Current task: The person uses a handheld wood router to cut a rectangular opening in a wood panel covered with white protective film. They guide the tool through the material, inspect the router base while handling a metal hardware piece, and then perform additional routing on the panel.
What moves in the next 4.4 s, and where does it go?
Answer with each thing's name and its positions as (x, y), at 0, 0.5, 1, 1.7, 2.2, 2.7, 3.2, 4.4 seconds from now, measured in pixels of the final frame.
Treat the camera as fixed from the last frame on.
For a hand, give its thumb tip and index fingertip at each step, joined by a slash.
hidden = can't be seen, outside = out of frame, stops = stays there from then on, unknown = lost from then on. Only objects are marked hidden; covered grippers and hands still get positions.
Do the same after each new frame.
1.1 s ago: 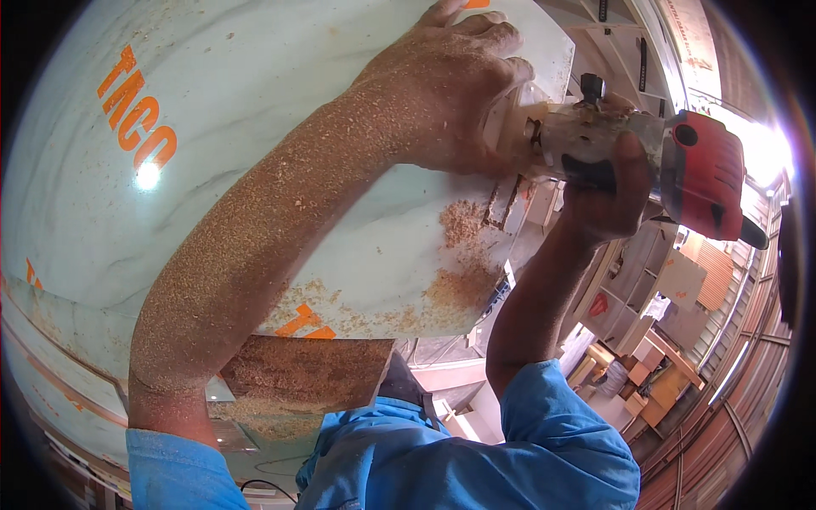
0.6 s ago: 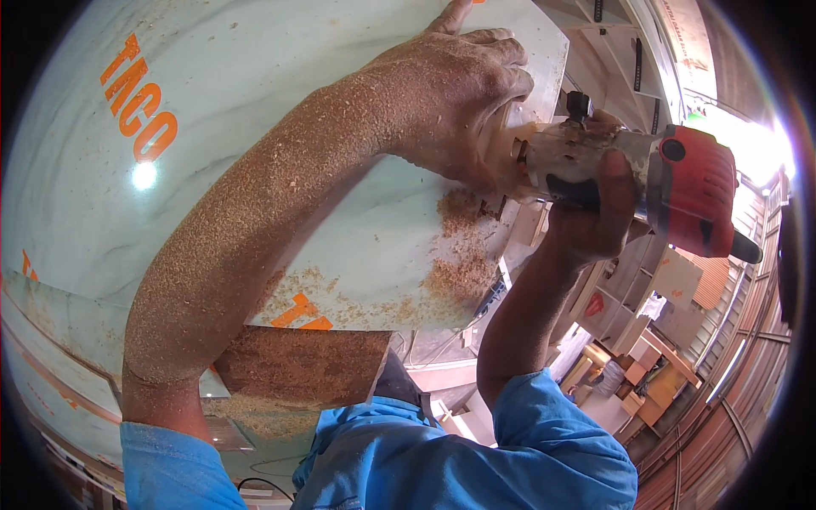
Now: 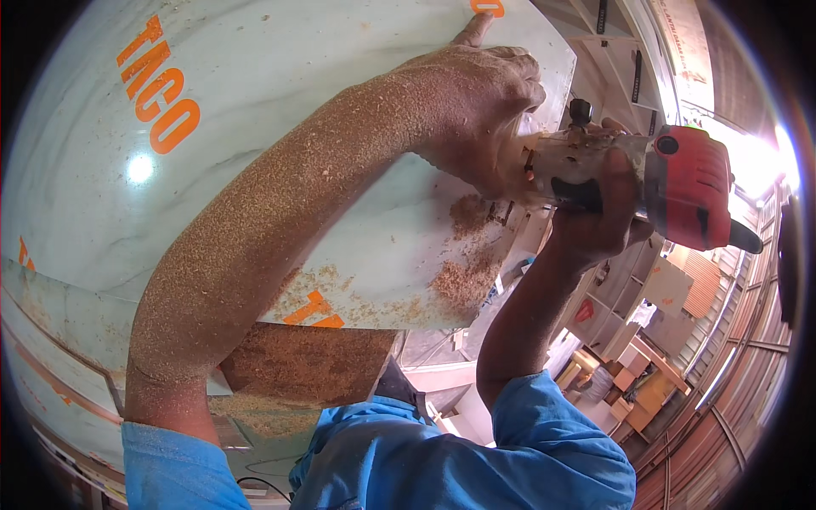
left hand: (521, 180)/(516, 98) (496, 190)/(510, 108) (512, 201)/(516, 106) (489, 175)/(520, 107) (485, 179)/(522, 106) (480, 174)/(523, 108) (482, 176)/(522, 109) (485, 180)/(528, 108)
right hand: (619, 157)/(638, 138) (614, 148)/(643, 129) (614, 149)/(639, 129) (607, 145)/(636, 128) (599, 142)/(637, 130) (607, 141)/(639, 128) (599, 138)/(638, 126) (605, 168)/(621, 128)

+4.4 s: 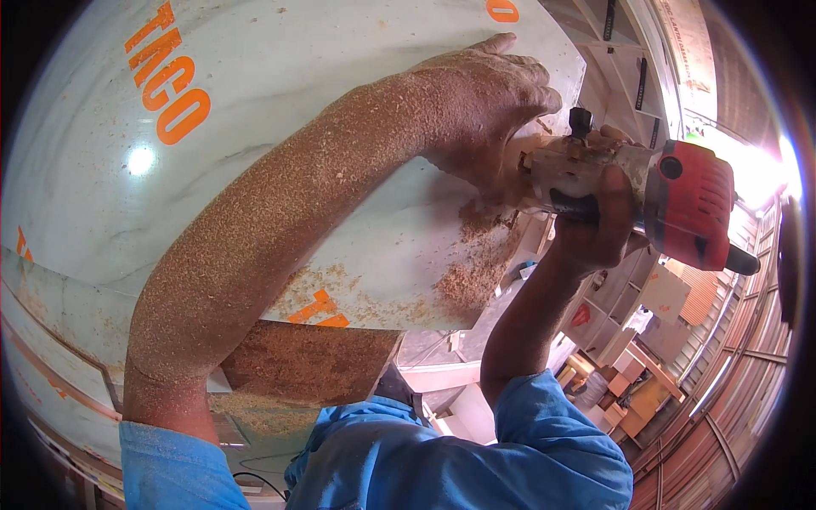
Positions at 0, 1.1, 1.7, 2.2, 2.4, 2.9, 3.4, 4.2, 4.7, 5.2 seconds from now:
red and silver handheld wood router: (631, 189) (634, 195) (635, 199) (630, 195) (628, 192) (683, 270) (550, 436) (266, 480) (197, 353) (193, 415)
screwdriver with red and black handle: hidden hidden hidden hidden hidden hidden (184, 460) (184, 460) (178, 436) (164, 383)
left hand: (491, 183)/(536, 112) (501, 182)/(539, 114) (504, 184)/(535, 113) (509, 176)/(543, 113) (506, 173)/(536, 112) (541, 227)/(578, 109) (592, 500)/(604, 472) outside (163, 428)/(185, 426) (148, 379)/(154, 374)
right hand: (612, 176)/(628, 136) (617, 192)/(633, 138) (612, 189)/(640, 149) (608, 179)/(627, 141) (594, 174)/(632, 136) (672, 264)/(693, 221) (520, 465)/(539, 424) (248, 493)/(238, 471) (161, 367)/(172, 332) (199, 424)/(224, 396)

